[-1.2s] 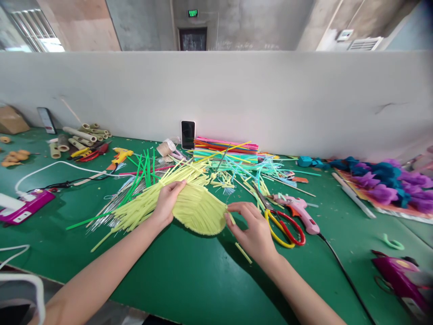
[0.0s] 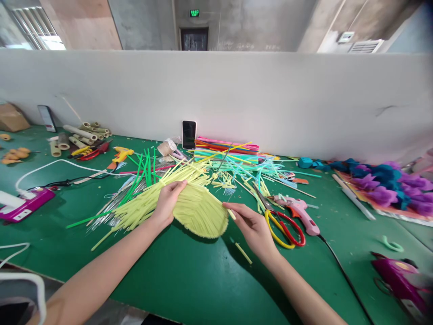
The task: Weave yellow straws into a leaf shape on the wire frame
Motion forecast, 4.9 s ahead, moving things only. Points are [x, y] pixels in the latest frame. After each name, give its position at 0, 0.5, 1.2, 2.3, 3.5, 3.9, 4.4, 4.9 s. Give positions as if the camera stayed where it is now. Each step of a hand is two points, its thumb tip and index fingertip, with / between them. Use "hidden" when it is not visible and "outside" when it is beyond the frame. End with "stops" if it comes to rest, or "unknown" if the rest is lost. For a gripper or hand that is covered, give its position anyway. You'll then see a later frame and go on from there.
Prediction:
yellow woven leaf on wire frame: [201, 212] [201, 215] [201, 216] [201, 230] [189, 242] [193, 238] [195, 230] [195, 230]
pink hot glue gun: [299, 209] [299, 209] [299, 209] [299, 209] [297, 207] [307, 200] [272, 195] [255, 201]
left hand: [188, 182]/[187, 190] [189, 183]/[188, 191] [192, 185]/[192, 192] [206, 201]/[207, 200] [199, 215]/[202, 203] [202, 213]/[204, 201] [203, 205]/[203, 196] [203, 204]/[203, 196]
right hand: [232, 212]/[224, 206] [228, 213]/[229, 209] [234, 206]/[241, 201] [227, 217]/[232, 223] [287, 209]/[304, 217] [303, 205]/[312, 216] [268, 204]/[282, 196] [255, 213]/[262, 205]

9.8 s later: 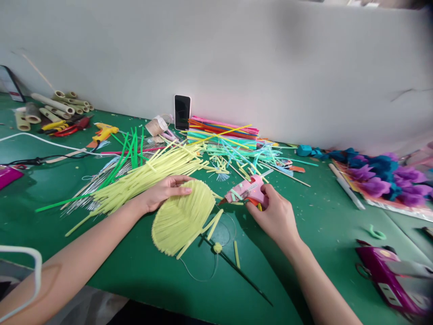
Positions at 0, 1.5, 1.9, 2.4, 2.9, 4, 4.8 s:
yellow woven leaf on wire frame: [183, 218] [179, 229] [180, 227] [180, 228] [181, 228] [183, 239] [195, 265]
pink hot glue gun: [250, 190] hidden [305, 195] stops
left hand: [192, 191]/[194, 182] [198, 197]/[199, 192] [199, 195]/[201, 192] [199, 195]/[200, 191] [199, 195]/[200, 191] [203, 204]/[205, 200] [205, 222]/[216, 217]
right hand: [249, 201]/[259, 196] [274, 189]/[277, 184] [217, 225]/[216, 214] [216, 215]/[220, 217] [219, 212]/[217, 215] [219, 205]/[219, 208] [214, 212]/[213, 215]

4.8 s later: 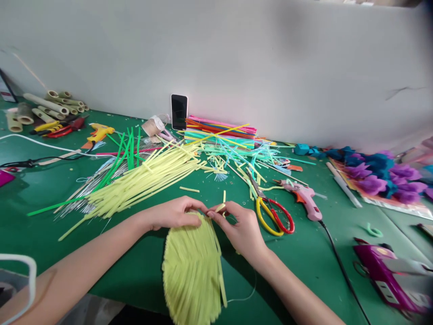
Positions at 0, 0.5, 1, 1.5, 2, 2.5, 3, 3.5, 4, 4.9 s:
yellow woven leaf on wire frame: [193, 268] [201, 258] [199, 251] [197, 257] [197, 244] [197, 236] [196, 236] [194, 215] [202, 186] [191, 179]
left hand: [203, 224]/[214, 219] [211, 212]/[207, 219] [205, 203]/[202, 211] [208, 205]/[205, 210] [202, 198]/[198, 203] [199, 192]/[195, 197] [199, 192]/[195, 197] [192, 180]/[189, 183] [183, 179]/[184, 178] [178, 165]/[177, 166]
right hand: [212, 213]/[211, 216] [213, 219]/[207, 216] [216, 221]/[207, 216] [216, 222]/[208, 219] [232, 213]/[228, 213] [222, 218]/[218, 214] [217, 220]/[217, 216] [220, 209]/[216, 206] [221, 177]/[216, 180] [206, 162]/[203, 167]

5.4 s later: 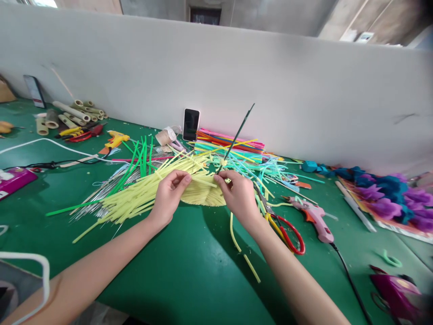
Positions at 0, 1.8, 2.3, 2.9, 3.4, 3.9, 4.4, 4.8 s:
yellow woven leaf on wire frame: [202, 190] [203, 211] [207, 216] [205, 218] [203, 220] [203, 222] [202, 220] [211, 212]
left hand: [192, 177]/[191, 178] [187, 174]/[194, 188] [203, 190]/[201, 184] [201, 189]/[198, 181] [195, 186]/[199, 183] [197, 188]/[195, 181] [197, 187]/[194, 181] [189, 178]/[206, 184]
right hand: [218, 177]/[215, 180] [222, 189]/[218, 188] [216, 193]/[213, 198] [215, 189]/[214, 193] [211, 195]/[204, 192] [216, 187]/[214, 189] [229, 224]/[231, 213] [238, 211]/[240, 219]

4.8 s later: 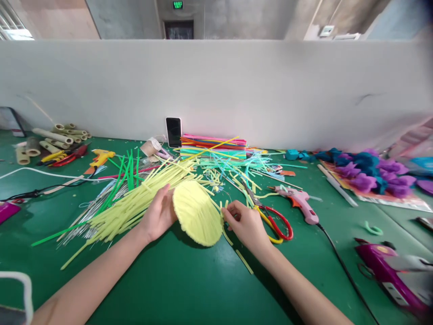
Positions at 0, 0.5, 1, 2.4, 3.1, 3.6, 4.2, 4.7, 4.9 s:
yellow woven leaf on wire frame: [198, 213] [196, 202] [198, 204] [207, 211] [191, 194] [191, 194] [192, 203] stops
pink hot glue gun: [298, 199] [298, 199] [298, 199] [298, 199] [296, 195] [294, 186] [257, 191] stops
left hand: [171, 184]/[191, 187] [197, 208]/[200, 198] [204, 218]/[209, 206] [216, 226]/[217, 206] [194, 200]/[193, 189] [195, 201]/[194, 189] [194, 209]/[195, 194] [190, 213]/[197, 195] [191, 214]/[197, 196]
right hand: [225, 209]/[228, 216] [225, 206]/[228, 209] [227, 199]/[225, 212] [235, 191]/[227, 204] [284, 198]/[310, 200] [291, 191]/[301, 194] [248, 195]/[240, 195] [245, 195]/[238, 192] [245, 195]/[242, 191]

